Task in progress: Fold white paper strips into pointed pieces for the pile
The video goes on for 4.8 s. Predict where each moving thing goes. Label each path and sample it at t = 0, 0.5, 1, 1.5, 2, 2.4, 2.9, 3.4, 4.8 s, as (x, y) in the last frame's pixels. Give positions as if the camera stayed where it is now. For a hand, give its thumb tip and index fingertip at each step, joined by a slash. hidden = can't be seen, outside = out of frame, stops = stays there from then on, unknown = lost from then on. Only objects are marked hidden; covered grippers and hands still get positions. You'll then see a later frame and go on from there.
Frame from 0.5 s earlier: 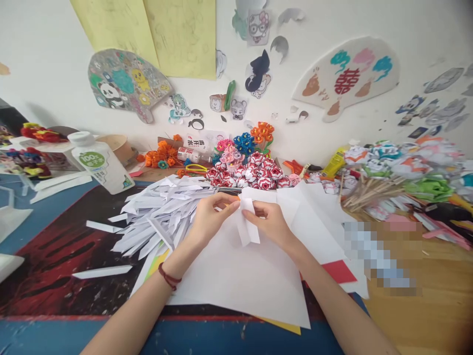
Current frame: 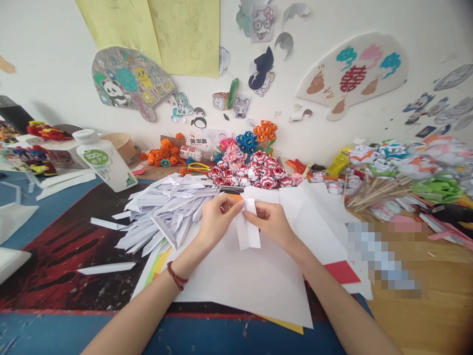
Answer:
white paper strip: (248, 224) (246, 227) (251, 227) (255, 229) (261, 226) (261, 222) (254, 215) (257, 200) (252, 195)
left hand: (242, 202)/(238, 210) (241, 203)/(235, 214) (245, 205)/(241, 209) (246, 205)/(244, 210) (247, 207)/(245, 215) (247, 209)/(246, 218) (240, 203)/(241, 205) (245, 205)/(238, 209) (243, 215)/(247, 216)

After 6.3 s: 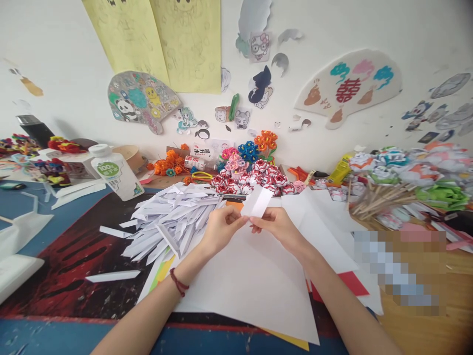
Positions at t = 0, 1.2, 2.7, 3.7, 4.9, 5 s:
white paper strip: (256, 203) (261, 204) (248, 224) (248, 227) (252, 232) (252, 235)
left hand: (249, 217)/(240, 225) (250, 217)/(246, 227) (240, 216)/(245, 212) (243, 211)/(242, 216) stops
right hand: (251, 219)/(248, 219) (253, 215)/(253, 216) (242, 226)/(242, 228) (245, 221)/(241, 220) (246, 223)/(243, 225) (246, 225)/(243, 228)

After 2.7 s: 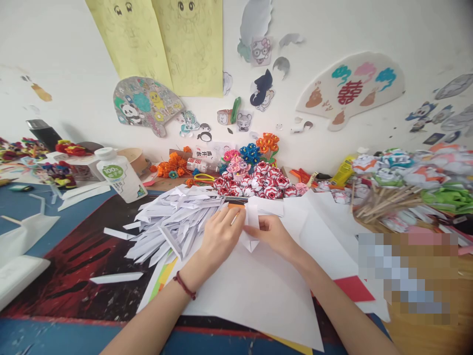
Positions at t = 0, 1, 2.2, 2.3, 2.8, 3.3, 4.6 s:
white paper strip: (250, 227) (251, 230) (255, 235) (255, 237) (256, 239) (262, 224) (255, 202)
right hand: (245, 229)/(244, 231) (248, 224)/(244, 223) (249, 226)/(245, 228) (248, 228)/(245, 230) (250, 221)/(247, 227) (262, 209)/(264, 216) (258, 213)/(263, 225)

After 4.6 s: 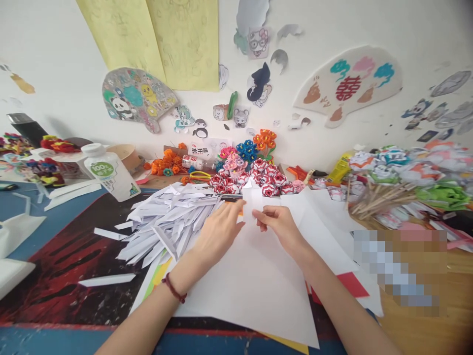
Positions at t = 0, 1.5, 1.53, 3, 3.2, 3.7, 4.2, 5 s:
white paper strip: (252, 200) (250, 202) (250, 202) (254, 201) (255, 201) (255, 202) (250, 219) (246, 227)
left hand: (244, 222)/(248, 211) (248, 216)/(240, 223) (248, 216)/(240, 223) (248, 216)/(245, 226) (250, 218)/(248, 226) (244, 214)/(244, 224) (235, 216)/(236, 220) (234, 223)/(239, 222)
right hand: (254, 212)/(260, 224) (250, 220)/(247, 223) (250, 220)/(247, 223) (253, 214)/(250, 218) (253, 213)/(252, 217) (251, 215)/(249, 217) (259, 211)/(257, 214) (257, 224)/(252, 220)

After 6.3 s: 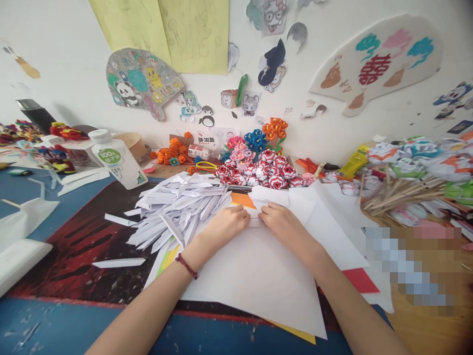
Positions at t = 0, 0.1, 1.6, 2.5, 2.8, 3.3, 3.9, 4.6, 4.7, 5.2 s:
white paper strip: (254, 221) (255, 221) (255, 226) (258, 226) (259, 226) (260, 228) (261, 228) (262, 230) (262, 230) (260, 207)
left hand: (245, 223)/(242, 225) (245, 223)/(242, 225) (251, 216)/(250, 221) (250, 217)/(249, 217) (251, 219)/(251, 217) (250, 217)/(251, 219) (251, 214)/(249, 221) (252, 214)/(249, 223) (252, 213)/(250, 222) (253, 214)/(246, 218)
right hand: (266, 218)/(265, 225) (266, 217)/(264, 226) (258, 222)/(262, 224) (258, 220)/(258, 221) (259, 220)/(259, 222) (258, 222)/(258, 225) (255, 222)/(256, 227) (256, 220)/(260, 230) (256, 221)/(258, 229) (262, 208)/(260, 209)

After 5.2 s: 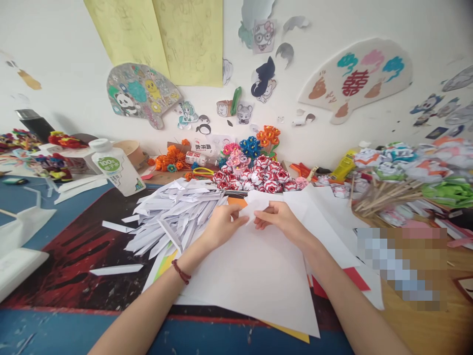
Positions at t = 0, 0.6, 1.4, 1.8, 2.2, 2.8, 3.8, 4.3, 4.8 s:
white paper strip: (255, 211) (248, 222) (251, 225) (253, 226) (251, 226) (250, 226) (251, 221) (253, 222) (249, 227)
left hand: (249, 218)/(242, 222) (239, 219)/(242, 219) (243, 223)/(245, 223) (244, 228)/(242, 230) (243, 230)/(241, 231) (241, 230)/(239, 234) (245, 223)/(244, 223) (249, 225)/(245, 227) (241, 232)/(236, 236)
right hand: (256, 212)/(256, 213) (255, 225)/(258, 222) (261, 220)/(259, 226) (260, 224)/(258, 224) (260, 223)/(256, 228) (270, 227)/(258, 230) (261, 225)/(259, 223) (261, 223)/(259, 228) (264, 230)/(259, 235)

